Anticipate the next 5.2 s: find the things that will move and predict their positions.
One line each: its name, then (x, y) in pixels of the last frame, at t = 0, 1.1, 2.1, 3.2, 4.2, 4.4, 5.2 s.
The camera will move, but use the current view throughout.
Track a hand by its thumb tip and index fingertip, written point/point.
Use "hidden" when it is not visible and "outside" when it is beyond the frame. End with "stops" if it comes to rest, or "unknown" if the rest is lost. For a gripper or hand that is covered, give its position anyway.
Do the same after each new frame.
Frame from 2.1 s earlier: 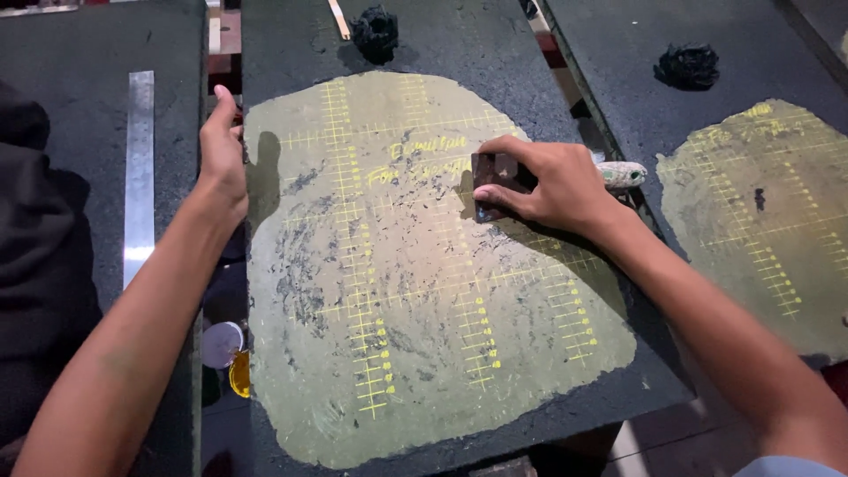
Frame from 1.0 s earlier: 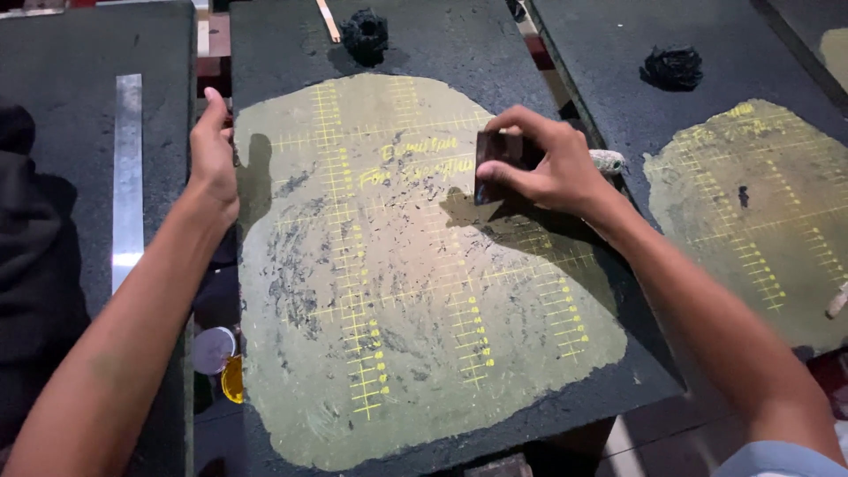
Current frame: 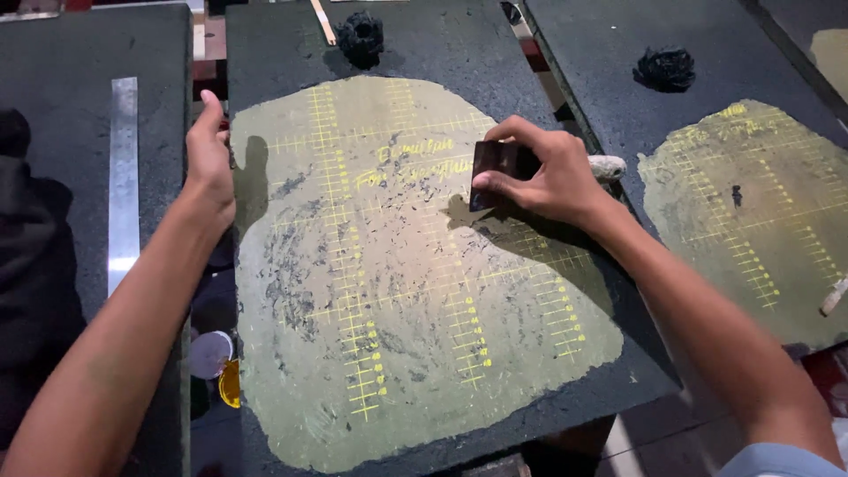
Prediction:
metal putty knife with worn white-green handle: (511, 166) (503, 176) (506, 178) (504, 182) (508, 189) (513, 190) (514, 179)
left hand: (196, 86)/(252, 137) (195, 83)/(257, 140) (194, 80)/(258, 138) (213, 93)/(266, 125) (451, 245)/(448, 172) (483, 204)/(478, 157) (491, 208)/(489, 147)
right hand: (471, 184)/(481, 145) (470, 201)/(475, 158) (476, 207)/(479, 167) (474, 208)/(474, 168) (481, 226)/(471, 155) (493, 220)/(475, 153) (490, 220)/(482, 164)

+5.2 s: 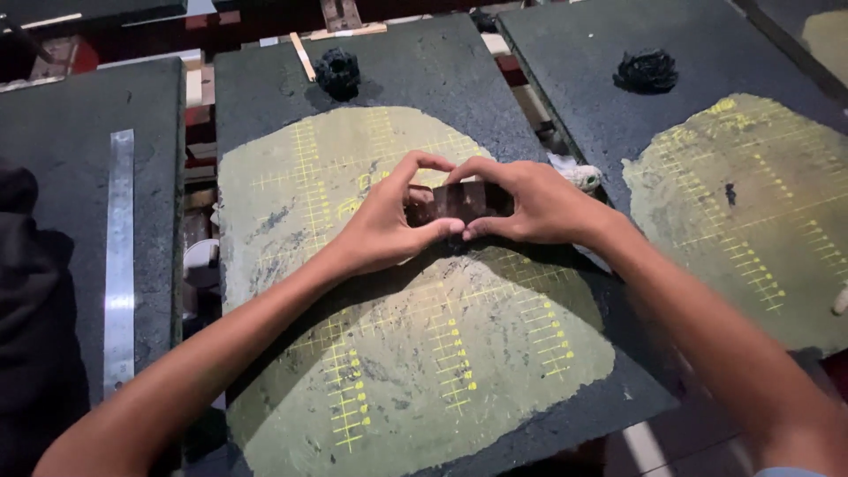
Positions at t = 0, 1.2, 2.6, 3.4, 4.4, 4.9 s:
left hand: (461, 229)/(456, 169) (460, 218)/(457, 175) (454, 236)/(443, 211) (451, 231)/(447, 226) (456, 227)/(449, 227) (458, 225)/(451, 233)
right hand: (464, 241)/(452, 186) (476, 233)/(457, 172) (466, 250)/(450, 193) (470, 246)/(463, 194) (478, 240)/(467, 188) (479, 246)/(470, 191)

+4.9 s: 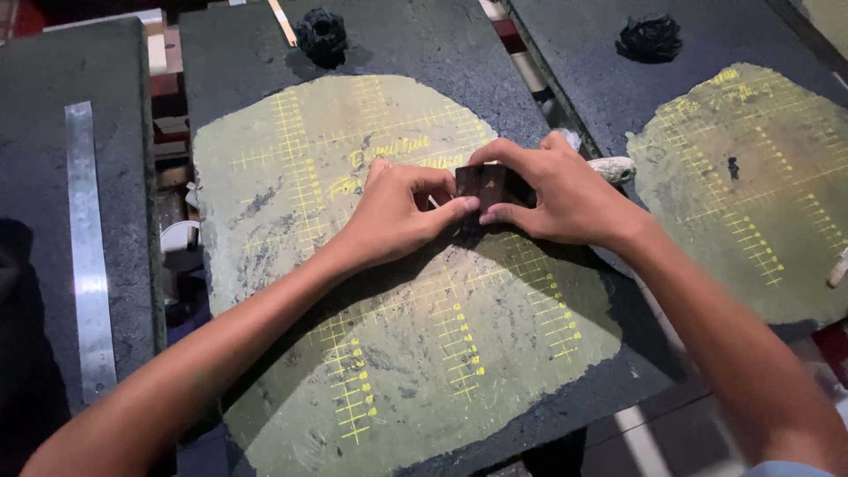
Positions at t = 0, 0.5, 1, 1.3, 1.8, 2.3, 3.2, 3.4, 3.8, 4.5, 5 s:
metal putty knife with worn white-green handle: (500, 188) (500, 191) (502, 187) (503, 190) (506, 187) (507, 186) (497, 184) (493, 201) (487, 199) (473, 202) (482, 200)
left hand: (464, 206)/(456, 214) (470, 213)/(459, 215) (473, 206)/(463, 208) (480, 212)/(471, 215) (479, 210)/(463, 210) (475, 208)/(460, 207) (436, 145)/(462, 188) (406, 130)/(427, 174) (398, 123)/(400, 174) (371, 114)/(385, 178) (379, 116)/(396, 176)
right hand: (486, 227)/(476, 169) (489, 229)/(477, 174) (489, 219)/(474, 162) (492, 227)/(479, 169) (495, 223)/(481, 168) (497, 222)/(480, 166) (466, 165)/(478, 167) (461, 172)/(487, 179) (466, 172)/(495, 168) (440, 168)/(473, 173) (447, 164)/(482, 173)

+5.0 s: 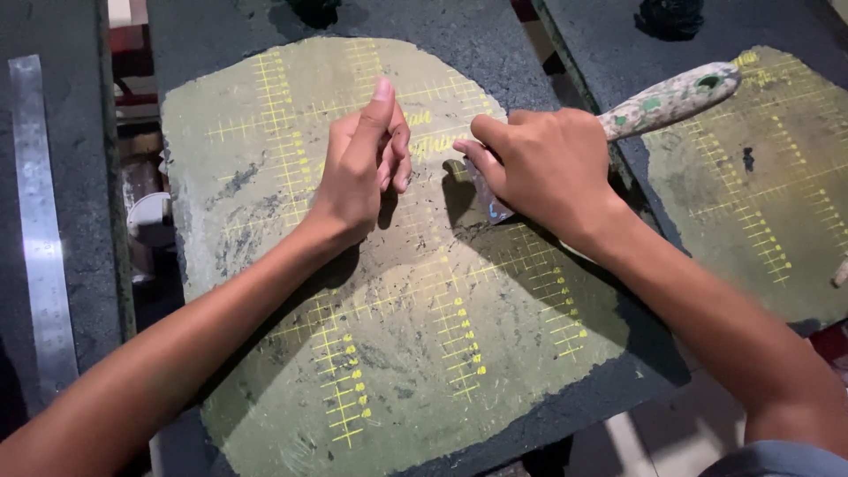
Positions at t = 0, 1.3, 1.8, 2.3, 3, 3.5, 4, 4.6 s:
metal putty knife with worn white-green handle: (492, 186) (489, 187) (484, 192) (487, 183) (485, 196) (486, 198) (476, 200) (478, 197)
left hand: (387, 86)/(402, 157) (390, 91)/(407, 157) (388, 87)/(399, 165) (391, 89)/(406, 158) (394, 87)/(405, 157) (392, 85)/(414, 155) (388, 86)/(415, 156) (370, 84)/(407, 149)
right hand: (455, 143)/(493, 155) (458, 141)/(494, 151) (449, 145)/(478, 151) (454, 137)/(502, 155) (455, 146)/(492, 159) (461, 151)/(482, 161) (448, 154)/(468, 160) (443, 156)/(470, 161)

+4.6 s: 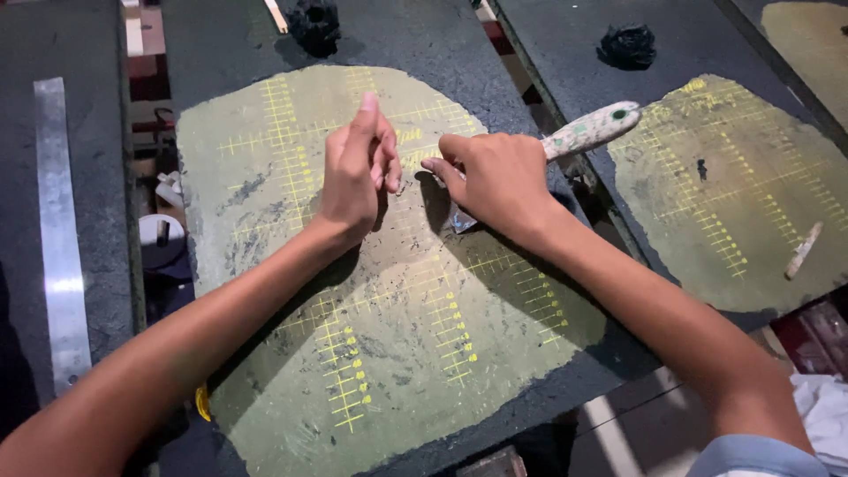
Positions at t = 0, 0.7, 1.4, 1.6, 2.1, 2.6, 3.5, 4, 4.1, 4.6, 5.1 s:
metal putty knife with worn white-green handle: (462, 203) (468, 178) (452, 206) (448, 206) (438, 183) (441, 197) (445, 193) (446, 192) (448, 196) (452, 190) (493, 160)
left hand: (367, 100)/(399, 157) (359, 98)/(393, 152) (363, 96)/(384, 156) (357, 94)/(392, 153) (345, 93)/(380, 150) (351, 95)/(378, 152) (362, 97)/(382, 153) (365, 97)/(385, 155) (364, 97)/(384, 155) (369, 98)/(386, 156) (395, 116)/(385, 166)
right hand: (430, 166)/(454, 171) (440, 138)/(471, 145) (412, 172)/(428, 167) (422, 179)/(425, 171) (412, 145)/(440, 149) (404, 166)/(431, 170) (411, 159)/(441, 164) (413, 160)/(441, 164) (413, 161)/(441, 169) (422, 152)/(451, 164) (455, 122)/(495, 117)

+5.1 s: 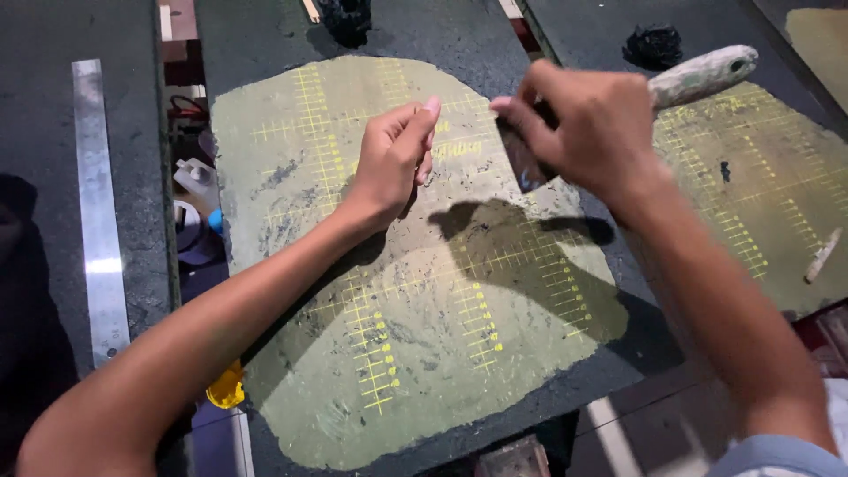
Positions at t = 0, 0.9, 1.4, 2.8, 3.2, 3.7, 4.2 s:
metal putty knife with worn white-green handle: (527, 150) (506, 189) (502, 191) (536, 210) (529, 227) (513, 231) (520, 230)
left hand: (437, 102)/(423, 152) (427, 96)/(437, 118) (450, 115)/(462, 114) (452, 118)/(424, 152) (457, 122)/(427, 155) (459, 125)/(428, 157) (464, 130)/(429, 159)
right hand: (491, 110)/(531, 107) (482, 148)/(516, 162) (483, 153)/(512, 158) (520, 225)/(540, 204) (505, 233)/(515, 198) (492, 216)/(517, 208) (501, 222)/(527, 219)

